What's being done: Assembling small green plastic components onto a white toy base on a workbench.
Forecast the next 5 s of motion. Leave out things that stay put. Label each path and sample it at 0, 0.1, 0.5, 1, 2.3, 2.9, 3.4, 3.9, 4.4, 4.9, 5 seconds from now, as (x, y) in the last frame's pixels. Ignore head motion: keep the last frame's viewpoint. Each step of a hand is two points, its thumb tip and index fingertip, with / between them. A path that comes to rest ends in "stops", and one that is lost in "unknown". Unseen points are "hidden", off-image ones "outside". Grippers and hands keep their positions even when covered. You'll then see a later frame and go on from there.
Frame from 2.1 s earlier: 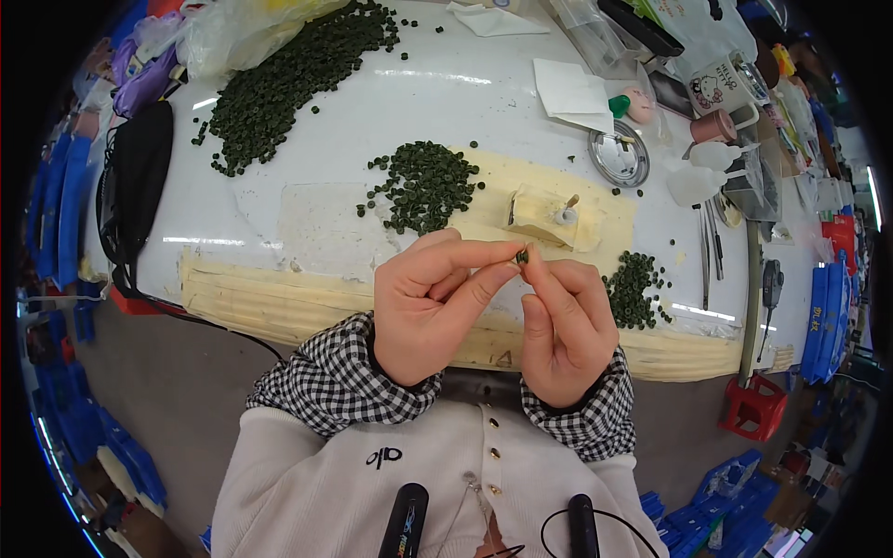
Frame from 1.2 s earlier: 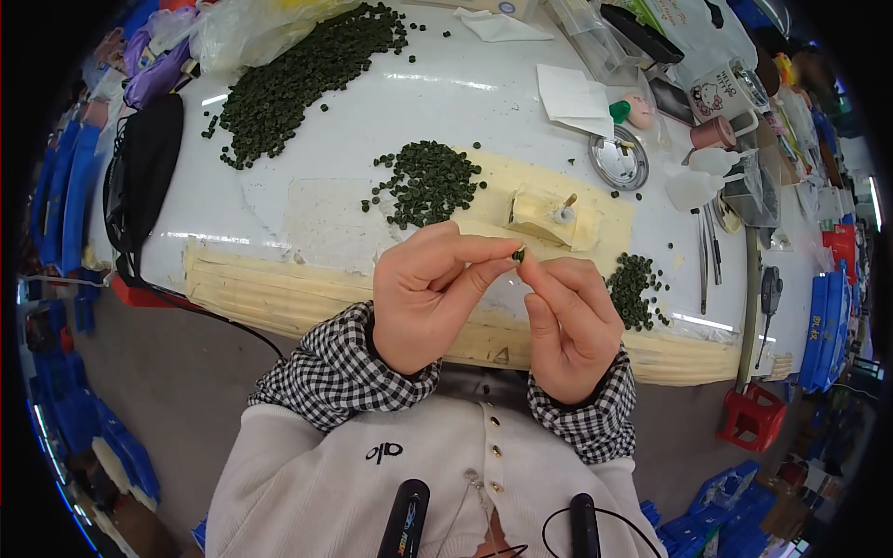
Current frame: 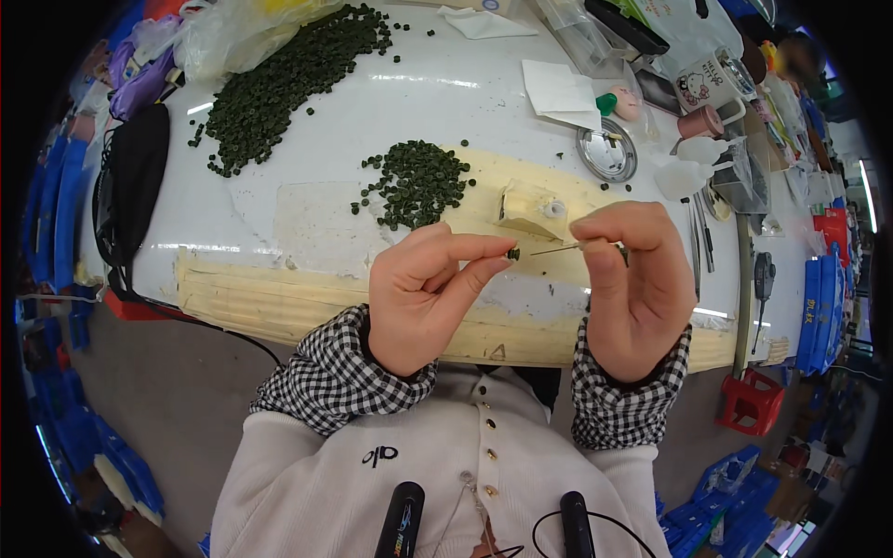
small green plastic component: (513, 254) (516, 254) (514, 254) (512, 254) (511, 254) (512, 270) (503, 282) stops
needle applicator with wooden handle: (569, 248) (565, 249) (553, 248) (590, 195) (568, 197) stops
right hand: (582, 236)/(591, 225) (568, 239)/(572, 229) (555, 237)/(556, 228) (607, 189)/(610, 188) (530, 291)/(521, 251) (618, 259)/(622, 239) (609, 261)/(612, 254) (604, 266)/(616, 268) (563, 289)/(566, 273) (547, 298)/(545, 285) (547, 300)/(544, 279)

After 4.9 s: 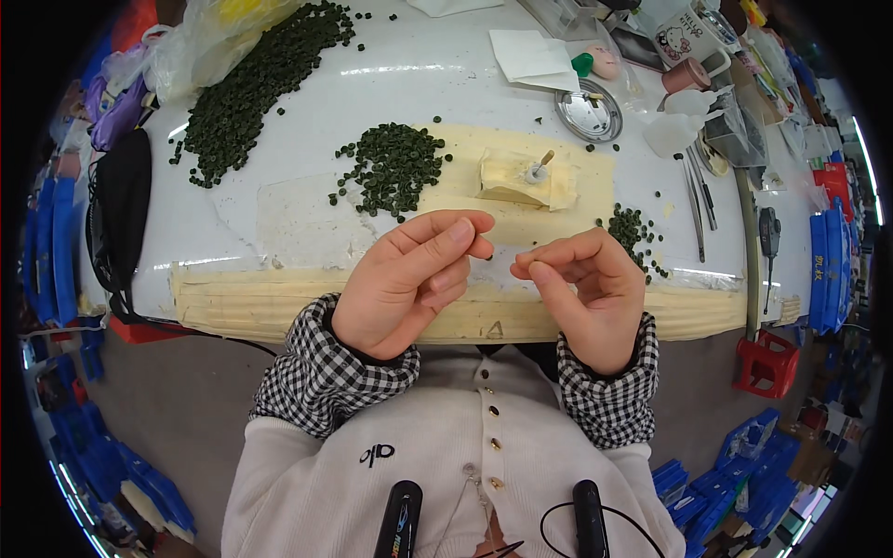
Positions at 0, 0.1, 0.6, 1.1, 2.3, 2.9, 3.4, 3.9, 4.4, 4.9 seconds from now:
small green plastic component: hidden hidden hidden (487, 236) (514, 249) (521, 245) (514, 241) (507, 237) stops
small green plastic component: hidden hidden (546, 255) (541, 259) (518, 250) (525, 246) hidden hidden hidden hidden
left hand: (455, 222)/(482, 225) (455, 225)/(480, 223) (459, 243)/(477, 227) (467, 241)/(493, 224) (495, 257)/(503, 253) (498, 247)/(517, 240) (497, 239)/(510, 227) (491, 256)/(493, 223) (483, 252)/(488, 225) (483, 251)/(489, 225)
right hand: (538, 269)/(534, 255) (537, 270)/(531, 249) (553, 266)/(533, 238) (543, 272)/(534, 245) (517, 266)/(518, 238) (516, 267)/(527, 237) (511, 270)/(512, 229) stops

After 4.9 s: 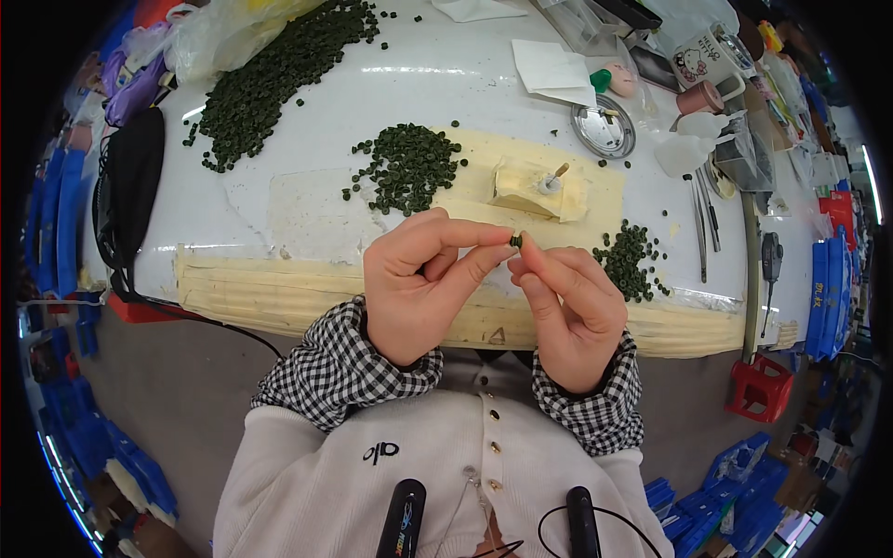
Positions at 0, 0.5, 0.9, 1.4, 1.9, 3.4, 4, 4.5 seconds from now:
small green plastic component: (515, 241) (512, 239) (509, 235) (512, 237) (511, 236) (529, 233) (534, 237) (495, 246)
needle applicator with wooden handle: (561, 172) (561, 172) (559, 173) (555, 225) (545, 228) (557, 173) stops
left hand: (493, 257)/(500, 231) (495, 255)/(497, 233) (491, 252)/(493, 230) (491, 251)/(496, 229) (491, 252)/(496, 228) (506, 247)/(511, 227) (516, 251)/(518, 231) (481, 261)/(483, 239)
right hand: (525, 279)/(520, 237) (570, 249)/(575, 210) (574, 174)/(579, 168) (594, 215)/(576, 204) (572, 219)/(562, 209) (544, 274)/(530, 232) (550, 277)/(537, 234) (587, 269)/(580, 239)

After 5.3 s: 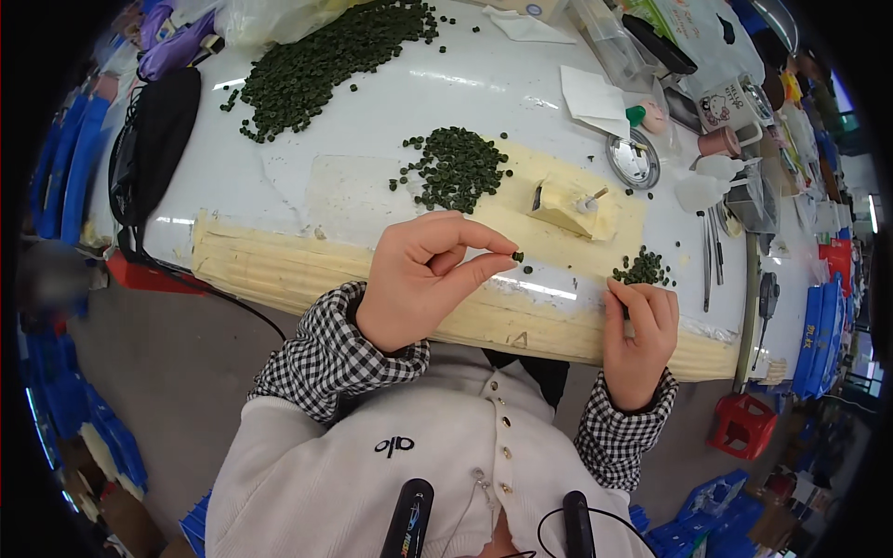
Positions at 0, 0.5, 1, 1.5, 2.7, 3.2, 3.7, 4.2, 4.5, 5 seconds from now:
black electronic box with cable: (127, 146) (127, 146) (127, 146) (127, 146) (127, 146) (122, 165) (133, 159) (137, 159) (147, 150) (149, 150)
black fabric cap: (162, 131) (162, 131) (162, 131) (162, 131) (162, 131) (162, 131) (170, 130) (175, 125) (178, 120) (182, 119)
left hand: (497, 271)/(505, 250) (489, 271)/(496, 249) (491, 267)/(493, 258) (444, 216)/(457, 187) (279, 165)/(290, 189) (126, 209)/(122, 217) (156, 204)/(144, 207) (166, 191)/(159, 196) (183, 151)/(184, 194) (188, 155)/(201, 184)
right hand: (613, 298)/(619, 284) (617, 297)/(622, 285) (628, 286)/(635, 276) (614, 285)/(623, 284) (607, 275)/(611, 271) stops

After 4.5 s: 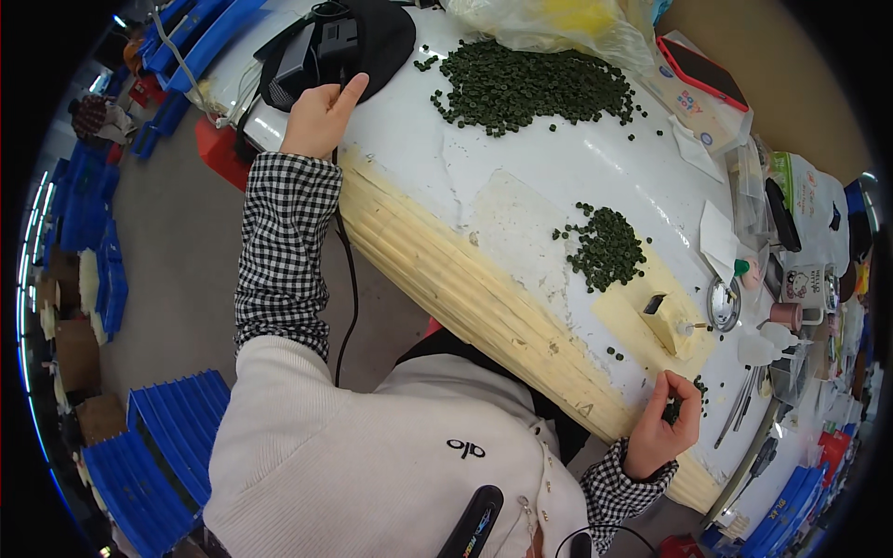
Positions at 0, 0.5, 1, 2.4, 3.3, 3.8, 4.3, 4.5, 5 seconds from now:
black electronic box with cable: (322, 53) (326, 55) (325, 55) (291, 64) (307, 53) stops
black fabric cap: (366, 46) (370, 48) (371, 49) (347, 60) (364, 55) stops
left hand: (362, 79)/(338, 117) (370, 86)/(360, 118) (367, 89)/(361, 114) (295, 124)/(278, 119) (650, 298)/(660, 319) (650, 313)/(665, 311) (639, 267)/(655, 270) (645, 270)/(660, 276) (644, 288)/(658, 291)

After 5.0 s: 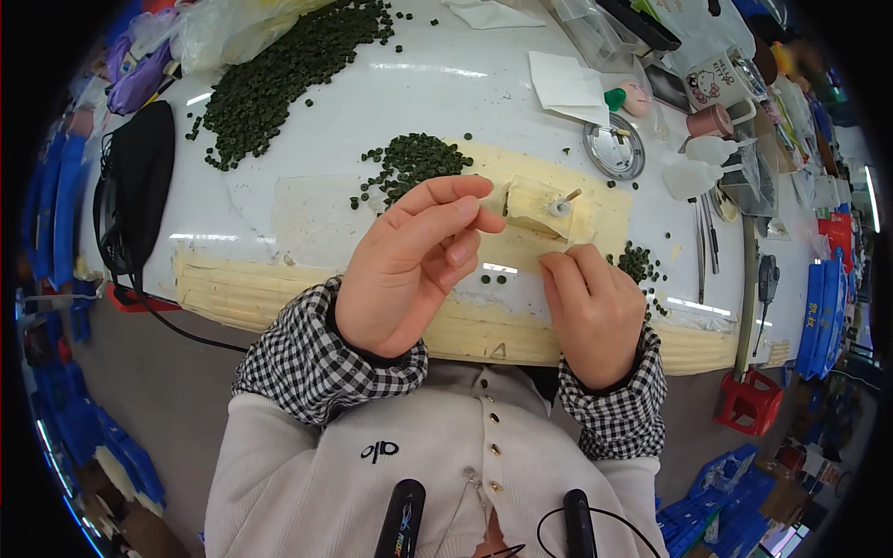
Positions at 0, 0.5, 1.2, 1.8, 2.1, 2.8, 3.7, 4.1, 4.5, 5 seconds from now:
small green plastic component: hidden hidden hidden hidden hidden (585, 257) (562, 256) (548, 257) (543, 250) (534, 254)
small green plastic component: hidden hidden hidden hidden hidden hidden hidden (499, 234) (511, 239) (519, 251)
black electronic box with cable: (109, 202) (109, 202) (123, 195) (122, 186) (128, 181) (101, 191) stops
left hand: (462, 201)/(488, 191) (303, 166)/(321, 162) (95, 256)/(106, 266) (120, 218)/(124, 207) (111, 210)/(110, 207) (416, 129)/(443, 104) (479, 223)/(515, 226) (479, 217)/(513, 221) (487, 237)/(513, 226) (498, 264)/(510, 242)
right hand: (563, 278)/(561, 261) (593, 269)/(588, 246) (615, 264)/(612, 247) (602, 266)/(598, 246) (608, 273)/(609, 257) (580, 270)/(583, 245) (562, 270)/(560, 243) (548, 274)/(547, 246) (541, 266)/(539, 238) (534, 267)/(532, 242)

